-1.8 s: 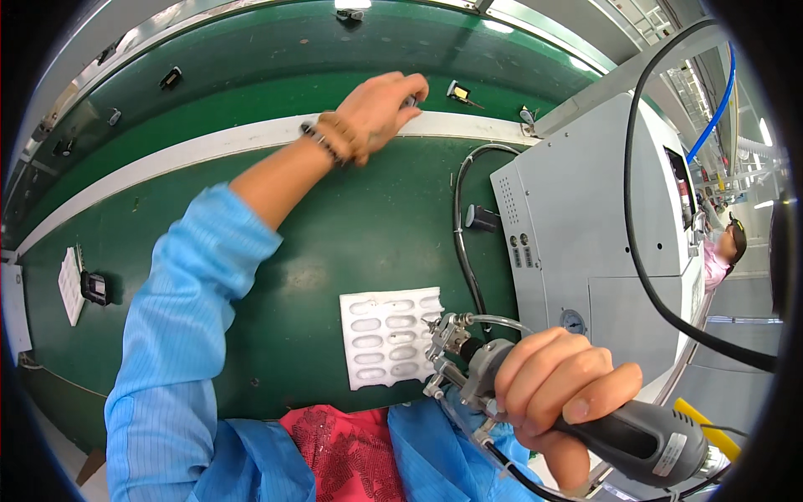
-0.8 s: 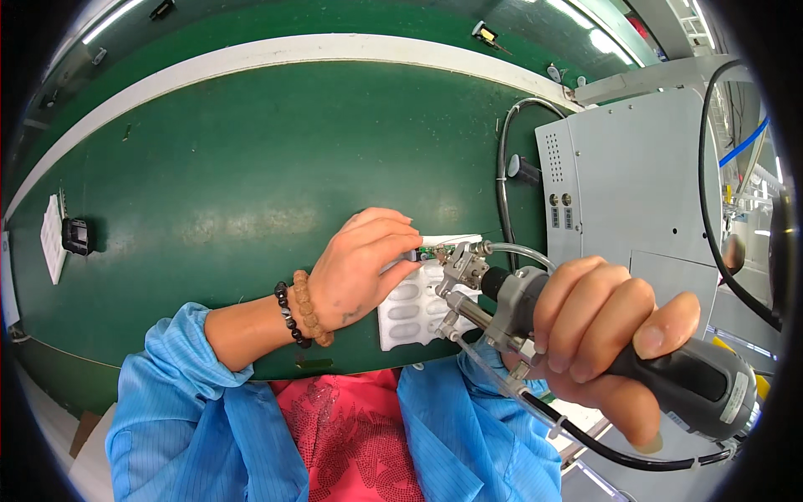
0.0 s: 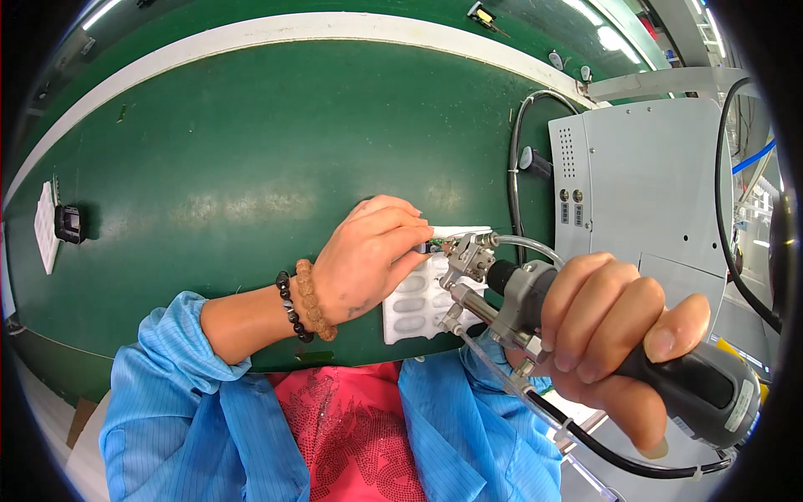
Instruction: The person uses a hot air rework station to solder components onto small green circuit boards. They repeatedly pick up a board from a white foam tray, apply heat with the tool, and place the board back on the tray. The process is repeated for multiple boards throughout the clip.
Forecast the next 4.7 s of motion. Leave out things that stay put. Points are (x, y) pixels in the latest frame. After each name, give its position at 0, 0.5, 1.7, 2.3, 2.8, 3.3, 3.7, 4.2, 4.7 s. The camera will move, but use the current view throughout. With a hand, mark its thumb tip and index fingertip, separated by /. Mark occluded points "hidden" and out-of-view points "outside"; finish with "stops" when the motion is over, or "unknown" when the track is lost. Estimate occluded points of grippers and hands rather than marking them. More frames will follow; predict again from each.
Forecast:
grey electric screwdriver tool: (605, 336) (610, 335) (655, 373) (643, 382) (635, 359) (615, 338) (617, 343) (630, 371) (651, 378)
green circuit board with black plug: (437, 246) (440, 246) outside outside hidden hidden hidden hidden hidden
green circuit board with black plug: (482, 15) (482, 15) outside (508, 234) (469, 252) (453, 249) (442, 253) (446, 246) (445, 213)
left hand: (418, 258)/(430, 234) (420, 259)/(431, 234) (431, 3)/outside (432, 230)/(450, 213) (428, 259)/(441, 233) (427, 260)/(440, 238) (422, 269)/(438, 242) (423, 264)/(432, 239) (426, 216)/(426, 187)
right hand: (631, 462)/(662, 346) (637, 463)/(674, 354) (642, 462)/(674, 385) (640, 480)/(682, 402) (633, 472)/(677, 372) (626, 465)/(669, 355) (629, 489)/(676, 352) (652, 500)/(697, 408) (660, 485)/(695, 405)

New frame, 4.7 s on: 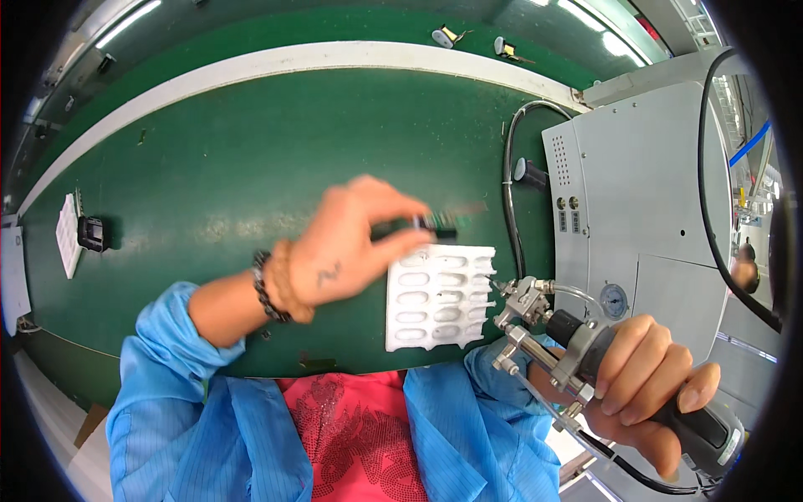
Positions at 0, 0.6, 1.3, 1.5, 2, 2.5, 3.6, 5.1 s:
grey electric screwdriver tool: (634, 376) (638, 374) (627, 385) (620, 378) (607, 351) (590, 330) (629, 390) (625, 377)
green circuit board with black plug: (434, 226) outside hidden hidden hidden hidden hidden hidden
green circuit board with black plug: (444, 38) (443, 36) (456, 265) (451, 260) (447, 261) (444, 262) (374, 68) (172, 10)
green circuit board with black plug: (504, 48) (504, 48) (504, 48) (504, 48) (504, 48) (504, 48) (504, 48) (478, 269)
left hand: (416, 230)/(416, 203) (416, 43)/(438, 37) (430, 275)/(448, 254) (429, 272)/(443, 248) (431, 274)/(440, 250) (432, 273)/(443, 251) (359, 87)/(351, 63) (447, 276)/(465, 254)
right hand: (648, 489)/(682, 403) (643, 450)/(666, 396) (629, 494)/(673, 406) (620, 497)/(669, 399) (619, 485)/(660, 368) (616, 462)/(646, 337) (634, 487)/(667, 404) (624, 490)/(666, 398)

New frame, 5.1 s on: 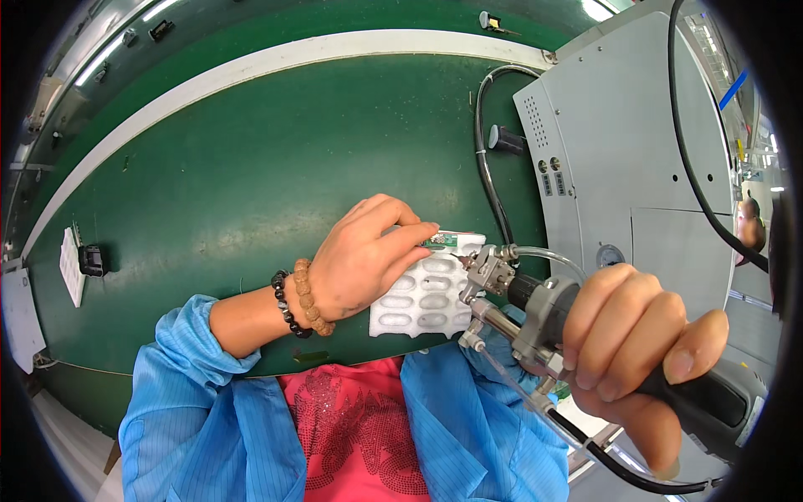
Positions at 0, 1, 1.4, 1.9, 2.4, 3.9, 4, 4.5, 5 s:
grey electric screwdriver tool: (617, 345) (569, 284) (545, 253) (630, 355) (636, 349) (631, 334) (619, 335) (566, 309) (532, 292)
white foam tray: (425, 285) (425, 285) (425, 285) (425, 285) (425, 285) (425, 285) (411, 296) stops
green circuit board with black plug: (438, 241) (411, 235) (411, 233) (414, 232) (188, 4) (188, 4) (188, 4) hidden hidden
green circuit board with black plug: (489, 21) (489, 21) (489, 21) (489, 21) (489, 21) (428, 244) (423, 251) (400, 248) (396, 250)
left hand: (421, 258)/(434, 232) (416, 261)/(422, 232) (415, 262)/(424, 232) (422, 254)/(423, 225) (339, 11)/outside (405, 262)/(420, 238) (403, 270)/(416, 245) stops
right hand: (629, 487)/(674, 368) (620, 461)/(639, 285) (600, 447)/(610, 244) (674, 498)/(711, 403) (652, 476)/(683, 366) (651, 471)/(687, 346) (640, 477)/(679, 345) (601, 484)/(629, 325) (558, 476)/(592, 310)

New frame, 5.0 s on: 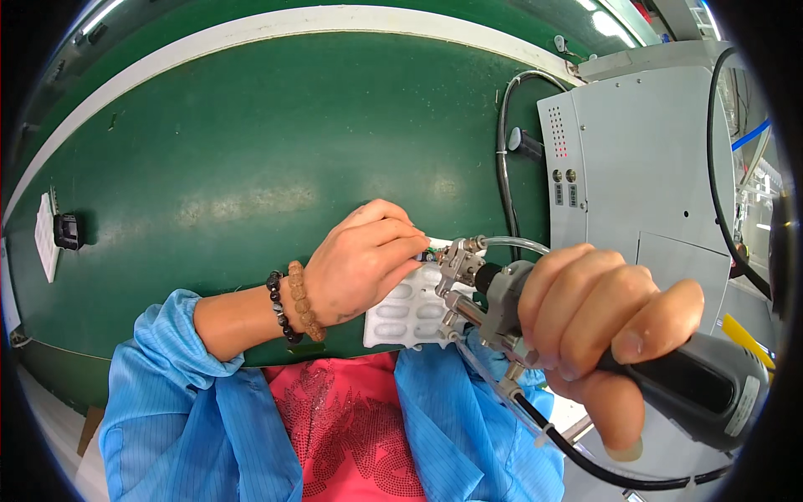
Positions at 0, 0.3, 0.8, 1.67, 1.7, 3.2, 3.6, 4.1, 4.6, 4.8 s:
grey electric screwdriver tool: (590, 326) (622, 367) (633, 379) (639, 374) (639, 375) (616, 364) (611, 361) (610, 367) (612, 366) (625, 368)
white foam tray: (418, 295) (418, 295) (418, 295) (419, 238) (419, 239) (425, 241) stops
green circuit board with black plug: (430, 255) (437, 255) (411, 152) (134, 1) stops
left hand: (413, 269)/(426, 246) (413, 264)/(423, 242) (383, 166)/(383, 139) (400, 277)/(418, 256) (400, 278)/(418, 256) (405, 281)/(422, 260) (406, 281)/(419, 260) (406, 280)/(422, 260) (405, 280)/(419, 260) (411, 243)/(427, 224)
right hand: (600, 473)/(637, 347) (633, 478)/(670, 394) (641, 476)/(672, 399) (629, 471)/(657, 381) (629, 470)/(657, 380) (623, 461)/(662, 365) (614, 462)/(650, 360) (613, 464)/(650, 363) (616, 461)/(651, 363) (626, 459)/(659, 366)

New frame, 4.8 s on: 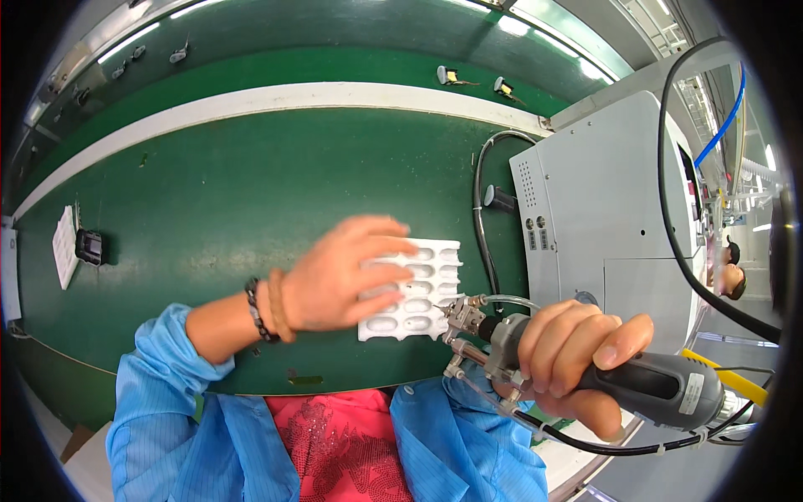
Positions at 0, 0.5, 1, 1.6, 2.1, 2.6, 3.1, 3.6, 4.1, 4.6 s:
grey electric screwdriver tool: (577, 361) (600, 361) (607, 350) (623, 305) (573, 336) (543, 321) (529, 314) (617, 366) (608, 361) (610, 350)
green circuit board with black plug: (447, 75) (446, 75) (456, 179) (411, 259) (399, 289) (392, 287) (386, 288) (395, 293) (295, 97) (258, 12)
green circuit board with black plug: (503, 87) (503, 87) (503, 87) (503, 87) (503, 87) (503, 87) (503, 87) (503, 87) (503, 87) (411, 63)
left hand: (397, 286)/(409, 269) (438, 84)/(438, 72) (430, 202)/(431, 178) (399, 266)/(404, 243) (397, 301)/(399, 278) (395, 302)/(400, 279) (396, 302)/(401, 279) (393, 299)/(396, 277) (306, 114)/(298, 99) (399, 72)/(409, 56)
right hand: (599, 451)/(612, 355) (603, 440)/(611, 369) (616, 441)/(623, 348) (665, 397)/(651, 260) (602, 422)/(597, 308) (580, 407)/(576, 298) (527, 397)/(547, 289) (650, 447)/(663, 356) (606, 411)/(613, 331) (594, 424)/(603, 344)

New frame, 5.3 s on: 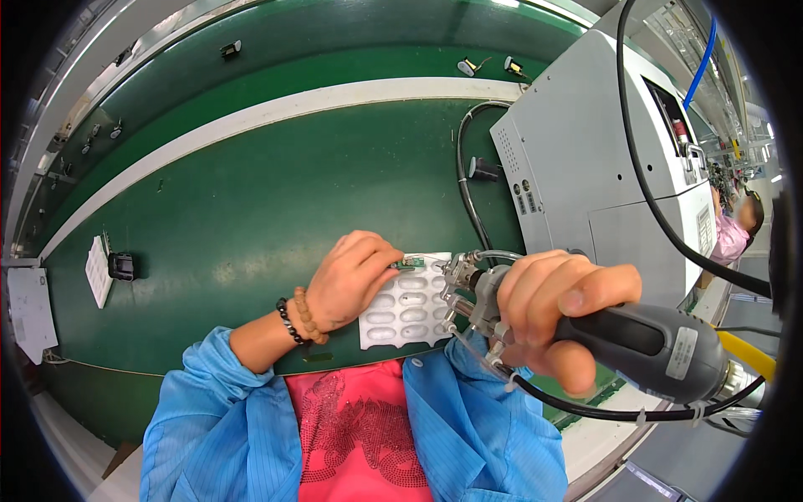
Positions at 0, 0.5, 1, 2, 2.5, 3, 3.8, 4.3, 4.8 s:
grey electric screwdriver tool: (571, 320) (498, 298) (460, 284) (446, 283) (574, 339) (566, 315) (566, 307) (527, 309) (481, 291)
green circuit board with black plug: (408, 264) (392, 265) (382, 264) (380, 266) (377, 258) (279, 32) (279, 32) (279, 32) hidden
green circuit board with black plug: (467, 67) (467, 67) (467, 67) (467, 67) (467, 67) (467, 67) (399, 210) (400, 267) (394, 267)
left hand: (391, 274)/(398, 255) (393, 280)/(393, 257) (395, 282)/(393, 258) (396, 283)/(395, 259) (387, 267)/(385, 245) (347, 69)/(349, 50) (385, 224)/(396, 201) (394, 280)/(395, 258) (394, 283)/(392, 262)
right hand: (555, 411)/(577, 303) (500, 405)/(506, 285) (469, 396)/(477, 277) (442, 381)/(457, 269) (609, 436)/(622, 343) (545, 401)/(559, 306) (550, 395)/(572, 295) (537, 414)/(555, 300) (500, 404)/(507, 287)

